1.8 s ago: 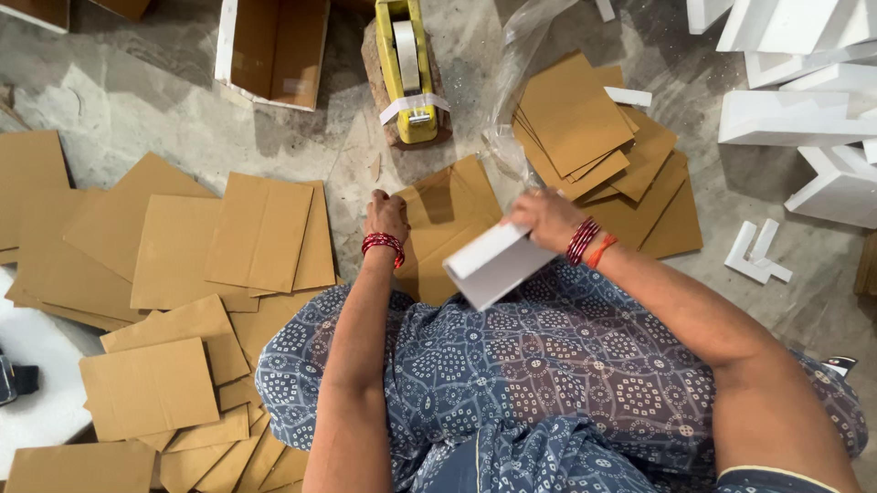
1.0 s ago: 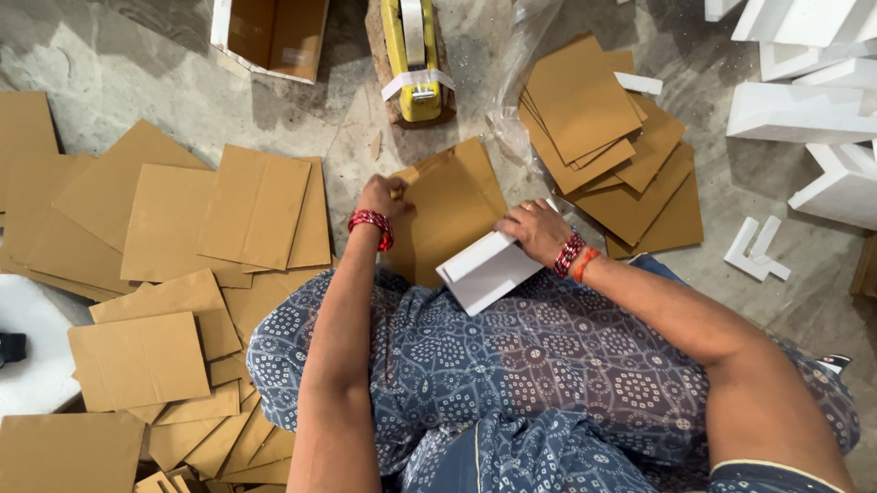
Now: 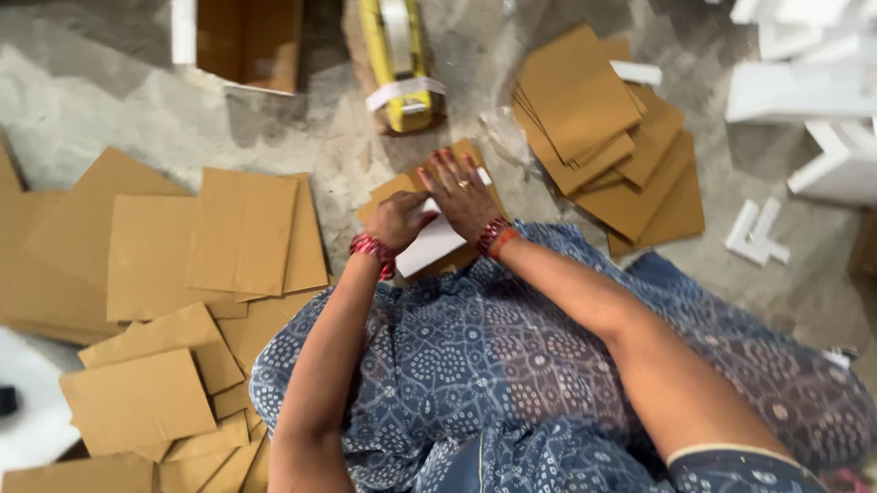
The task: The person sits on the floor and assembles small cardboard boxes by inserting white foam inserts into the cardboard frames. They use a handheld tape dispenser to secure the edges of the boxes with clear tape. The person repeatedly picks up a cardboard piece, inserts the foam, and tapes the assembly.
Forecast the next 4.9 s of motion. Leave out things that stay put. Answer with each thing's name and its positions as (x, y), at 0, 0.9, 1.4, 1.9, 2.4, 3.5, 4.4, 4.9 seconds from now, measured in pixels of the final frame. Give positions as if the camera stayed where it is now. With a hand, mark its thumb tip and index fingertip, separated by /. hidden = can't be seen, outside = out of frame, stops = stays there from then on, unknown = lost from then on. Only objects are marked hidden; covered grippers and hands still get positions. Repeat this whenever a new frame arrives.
white L-shaped foam insert: (433, 236) (455, 219) (454, 217) (401, 258) (394, 257) (433, 203) (432, 188) (394, 204)
creased brown cardboard sheet: (418, 192) (445, 180) (440, 178) (413, 179) (403, 179) (417, 186) (432, 172) hidden
brown cardboard sheet: (575, 93) (573, 99) (580, 110) (461, 220) (443, 227) (451, 233) (444, 222) (418, 235)
left hand: (434, 214)/(432, 195) (418, 223)/(428, 186) (417, 220)/(427, 187) (403, 216)/(403, 204) (407, 222)/(404, 208) (408, 217)/(416, 189) (399, 207)/(394, 183) (408, 216)/(406, 189)
right hand: (443, 197)/(425, 169) (552, 142)/(585, 73) (593, 122)/(613, 99) (474, 259)/(457, 240) (479, 199)/(448, 173) (461, 201)/(442, 172) (466, 197)/(463, 172) (432, 209)/(422, 181)

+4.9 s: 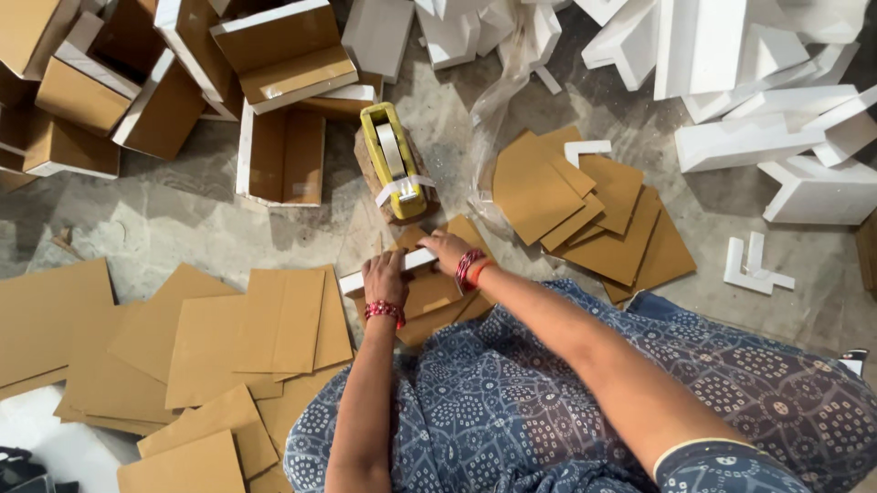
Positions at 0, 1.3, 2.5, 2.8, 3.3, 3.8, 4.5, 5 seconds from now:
white L-shaped foam insert: (397, 267) (406, 258) (408, 260) (403, 259) (415, 260) (458, 239) (472, 231) (474, 236)
brown cardboard sheet: (419, 290) (424, 284) (423, 283) (428, 285) (433, 288) (465, 264) (484, 255) (489, 256)
left hand: (410, 275)/(404, 252) (409, 265)/(413, 245) (416, 264)/(421, 242) (420, 264)/(421, 243) (417, 269)/(415, 249) (436, 261)/(425, 238) (437, 253)/(434, 230) (438, 253)/(434, 239)
right hand: (434, 268)/(421, 245) (448, 258)/(453, 253) (446, 238)/(448, 236) (438, 252)/(437, 238) (456, 238)/(452, 234) (416, 192)/(424, 179) (444, 274)/(447, 275) (449, 268)/(453, 261)

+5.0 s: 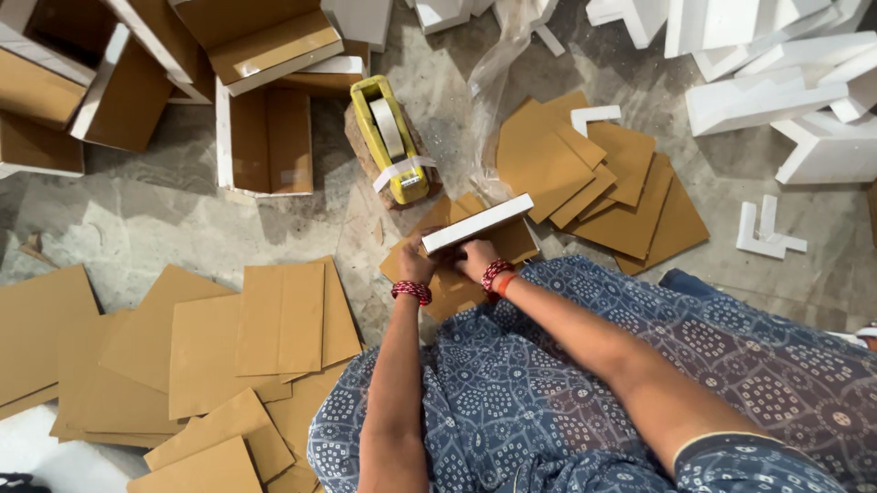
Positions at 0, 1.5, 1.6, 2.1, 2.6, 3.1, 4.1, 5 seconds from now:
white L-shaped foam insert: (477, 225) (484, 233) (486, 227) (437, 261) (394, 248) (400, 244) (399, 249) (407, 251)
brown cardboard sheet: (493, 244) (481, 263) (482, 261) (445, 250) (422, 262) (422, 265) (425, 267) (433, 273)
left hand: (441, 245)/(436, 231) (449, 258)/(433, 245) (448, 254)/(432, 243) (425, 236)/(412, 227) (421, 242)/(423, 217) (430, 240)/(427, 220) (438, 244)/(425, 225) (438, 248)/(430, 232)
right hand: (452, 259)/(456, 251) (452, 254)/(441, 227) (467, 256)/(460, 234) (467, 247)/(484, 246) (400, 160)/(413, 160) (451, 246)/(451, 246) (416, 200)/(419, 201) (451, 243)/(442, 226)

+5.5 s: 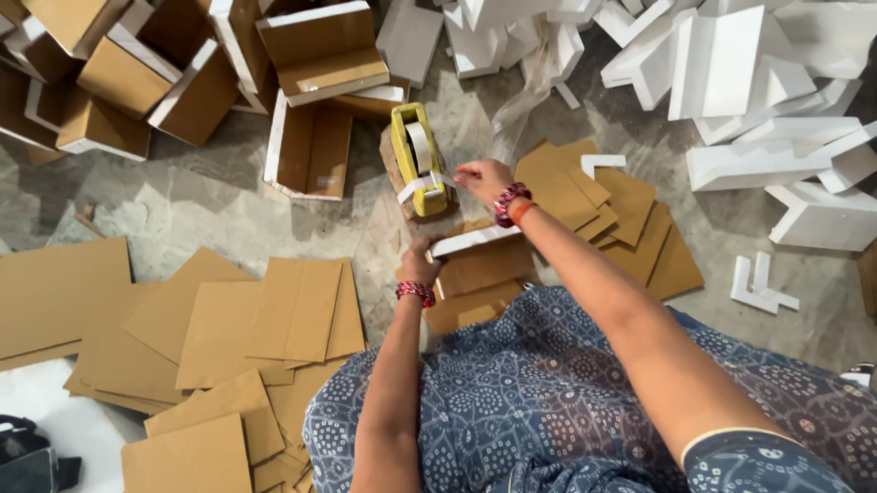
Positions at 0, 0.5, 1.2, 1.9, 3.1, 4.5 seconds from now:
white L-shaped foam insert: (477, 238) (495, 225) (496, 231) (505, 244) (413, 199) hidden
brown cardboard sheet: (484, 266) (487, 259) (503, 254) (499, 272) hidden hidden
left hand: (447, 258)/(441, 237) (460, 246)/(452, 223) (460, 248)/(457, 228) (447, 261)/(449, 253) (431, 289)/(415, 266) (449, 293)/(433, 242)
right hand: (455, 185)/(461, 174) (465, 236)/(467, 238) (467, 262)/(463, 261) (451, 219)/(454, 220) (510, 202)/(503, 195) (569, 259)/(563, 228)

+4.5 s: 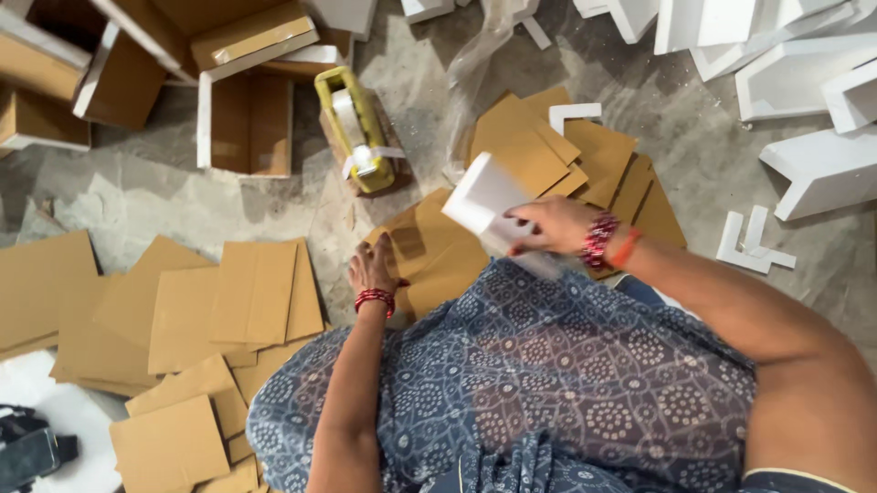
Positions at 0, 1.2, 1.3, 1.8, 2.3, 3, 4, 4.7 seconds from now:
white L-shaped foam insert: (496, 212) (430, 279) (424, 276) (416, 265) (440, 254) (442, 253) (416, 259) (436, 226)
creased brown cardboard sheet: (428, 253) (389, 238) (388, 236) (380, 232) (411, 222) (425, 216) (405, 228) (417, 220)
brown cardboard sheet: (518, 153) (518, 153) (518, 153) (518, 153) (518, 153) (529, 152) (457, 240) (444, 268)
left hand: (407, 286)/(385, 234) (369, 235)/(365, 211) (372, 236)/(369, 215) (402, 244)/(399, 235) (406, 263)/(403, 236) (410, 260)/(410, 232) (416, 251)/(412, 226) (423, 245)/(414, 227)
right hand: (515, 253)/(511, 216) (456, 250)/(439, 252) (446, 250)/(432, 251) (429, 227)/(410, 205) (473, 195)/(480, 170) (543, 185)/(566, 159) (454, 265)/(466, 233) (484, 263)/(484, 244)

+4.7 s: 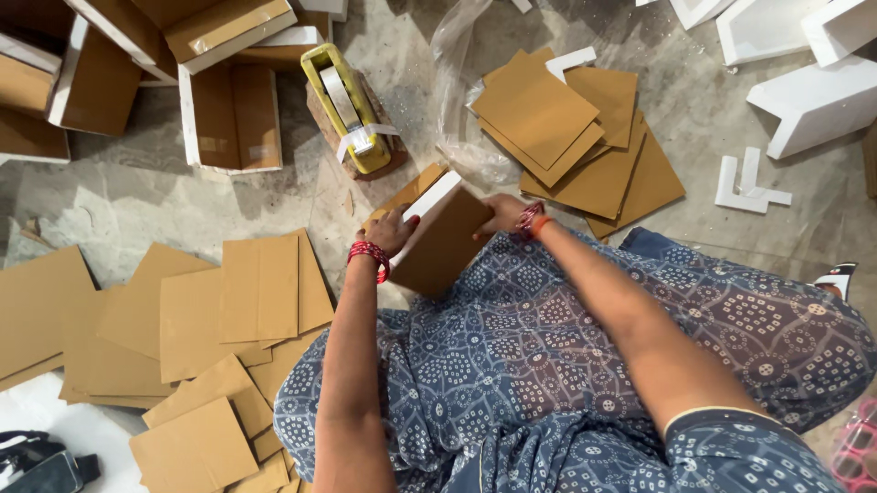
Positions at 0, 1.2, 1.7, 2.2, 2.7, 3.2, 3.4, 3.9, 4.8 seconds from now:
white L-shaped foam insert: (429, 200) (428, 204) (404, 211) (392, 215) (357, 217) (363, 212) (368, 210) (372, 216) (380, 218)
creased brown cardboard sheet: (411, 192) (410, 195) (400, 195) (388, 202) hidden hidden hidden hidden hidden
brown cardboard sheet: (441, 244) (447, 235) (421, 235) (411, 241) (383, 238) (389, 235) (395, 232) (397, 237) (407, 238)
left hand: (418, 220)/(407, 205) (400, 238)/(397, 211) (386, 238)/(340, 205) (373, 238)/(353, 227) (380, 217)/(374, 198) (387, 211)/(382, 194) (390, 210)/(386, 190) (393, 218)/(385, 196) (401, 216)/(388, 199)
right hand: (480, 233)/(478, 214) (456, 205)/(443, 155) (451, 205)/(434, 185) (435, 208)/(418, 187) (395, 168)/(393, 158) (400, 166)/(402, 164) (424, 223)/(426, 226) (432, 201)/(435, 194) (408, 201)/(428, 190)

